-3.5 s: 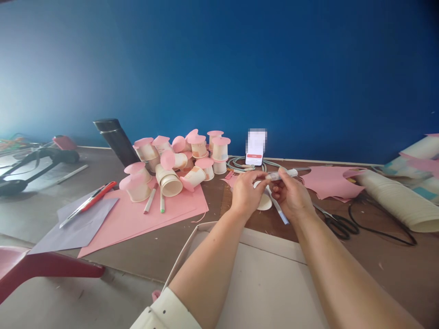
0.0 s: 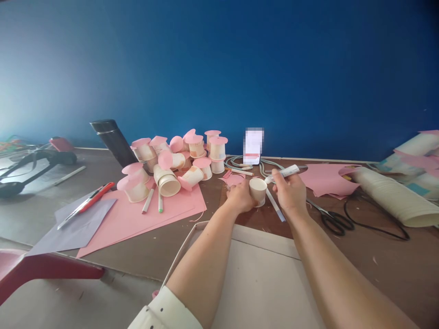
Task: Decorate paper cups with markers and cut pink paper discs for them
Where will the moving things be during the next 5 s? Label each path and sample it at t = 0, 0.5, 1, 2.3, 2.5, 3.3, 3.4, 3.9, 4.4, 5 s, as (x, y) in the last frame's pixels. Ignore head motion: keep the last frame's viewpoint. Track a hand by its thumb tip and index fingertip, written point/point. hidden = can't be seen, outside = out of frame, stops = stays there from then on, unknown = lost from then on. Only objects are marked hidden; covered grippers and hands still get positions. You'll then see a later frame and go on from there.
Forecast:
white glue tube: (283, 173) (269, 175) (275, 174) (266, 176) (265, 177) (270, 175) (270, 174) (270, 175) (269, 175) (266, 177)
left hand: (260, 205)/(250, 185) (262, 203)/(251, 187) (269, 199)/(253, 177) (262, 191)/(253, 185) (259, 191)/(253, 185) (267, 193)/(256, 184) (267, 194)/(256, 184) (266, 195)/(255, 184) (266, 193)/(255, 184) (262, 192)/(255, 185)
right hand: (272, 169)/(274, 179) (257, 179)/(264, 180) (263, 173)/(266, 176) (257, 179)/(257, 176) (254, 180)/(255, 178) (259, 177)/(264, 180) (259, 175)/(264, 179) (259, 179)/(265, 180) (257, 179)/(263, 182) (255, 181)/(259, 180)

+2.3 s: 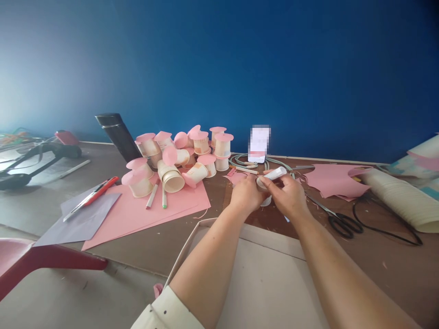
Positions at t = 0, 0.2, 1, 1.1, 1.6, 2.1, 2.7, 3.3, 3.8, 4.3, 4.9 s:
white glue tube: (274, 175) (272, 176) (277, 174) (277, 173) (277, 173) (276, 174) (272, 175) (290, 169) (286, 173) (279, 174) (274, 174)
right hand: (264, 177)/(264, 174) (261, 179)/(261, 176) (265, 176)/(270, 179) (265, 174)/(271, 178) (265, 177)/(271, 178) (264, 177)/(269, 180) (261, 179)/(265, 179) (279, 166)/(276, 173) (291, 164)/(285, 171) (271, 176)/(274, 178) (267, 177)/(269, 174)

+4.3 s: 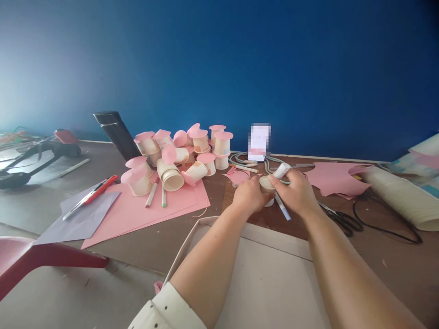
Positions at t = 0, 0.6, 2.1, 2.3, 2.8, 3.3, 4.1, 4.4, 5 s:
white glue tube: (279, 173) (274, 172) (269, 172) (291, 166) (277, 165) (266, 166) (268, 169) (264, 168) (297, 169)
left hand: (275, 194)/(264, 177) (275, 193)/(264, 178) (275, 190)/(261, 181) (277, 192)/(262, 178) (278, 192)/(262, 178) (271, 190)/(262, 184) (274, 193)/(264, 186) (269, 193)/(264, 188) (274, 191)/(259, 180)
right hand: (270, 175)/(274, 177) (267, 175)/(269, 173) (266, 178)/(265, 168) (281, 167)/(283, 163) (272, 169)/(272, 163) (263, 173)/(262, 164) (263, 175)/(263, 168) (259, 172)/(261, 166) (293, 164)/(291, 170)

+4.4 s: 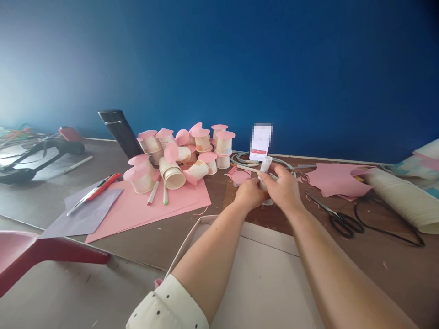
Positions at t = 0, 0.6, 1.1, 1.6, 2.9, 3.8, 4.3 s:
white glue tube: (265, 167) (299, 169) (287, 170) (289, 174) (289, 173) (291, 175) (285, 173)
left hand: (270, 192)/(264, 188) (275, 191)/(260, 180) (278, 189)/(256, 181) (274, 195)/(263, 173) (278, 191)/(252, 179) (272, 195)/(252, 180) (275, 193)/(254, 178)
right hand: (260, 172)/(262, 166) (294, 165)/(292, 170) (277, 171)/(282, 173) (283, 169)/(284, 172) (279, 169)/(280, 176) (283, 169)/(283, 174) (275, 169)/(278, 175)

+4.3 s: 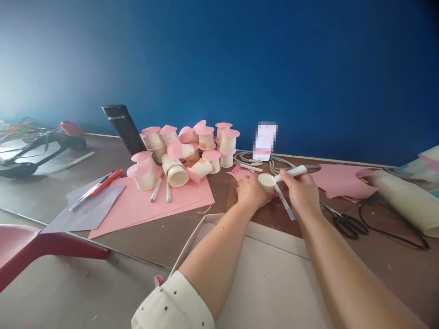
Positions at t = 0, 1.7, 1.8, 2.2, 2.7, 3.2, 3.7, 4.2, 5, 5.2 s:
white glue tube: (291, 173) (302, 172) (300, 173) (293, 177) (291, 175) (297, 171) (290, 173) (298, 176) (290, 175) (289, 173)
right hand: (281, 169)/(283, 175) (292, 167)/(291, 172) (290, 167)/(289, 173) (283, 171)/(285, 175) (281, 170)/(285, 172) (286, 166)/(286, 172) (278, 172)/(285, 175) (288, 168)/(291, 174) (278, 170)/(282, 174) (277, 171)/(282, 175)

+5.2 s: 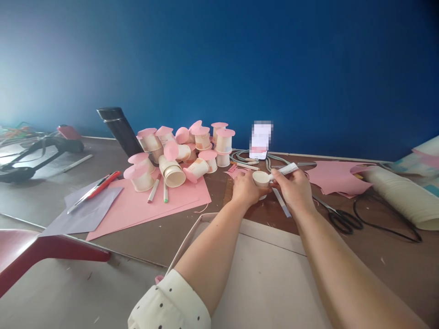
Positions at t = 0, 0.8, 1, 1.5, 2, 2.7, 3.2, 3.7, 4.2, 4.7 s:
left hand: (273, 189)/(255, 173) (274, 189)/(251, 174) (274, 189)/(250, 174) (265, 196)/(256, 179) (271, 195)/(254, 178) (275, 199)/(254, 181) unknown
right hand: (272, 169)/(277, 172) (272, 170)/(278, 174) (271, 170)/(278, 175) (277, 167)/(280, 170) (271, 168)/(277, 172) (288, 166)/(286, 171) (287, 169)/(287, 172) (286, 169)/(284, 171) (281, 166)/(282, 169) (276, 169)/(280, 171)

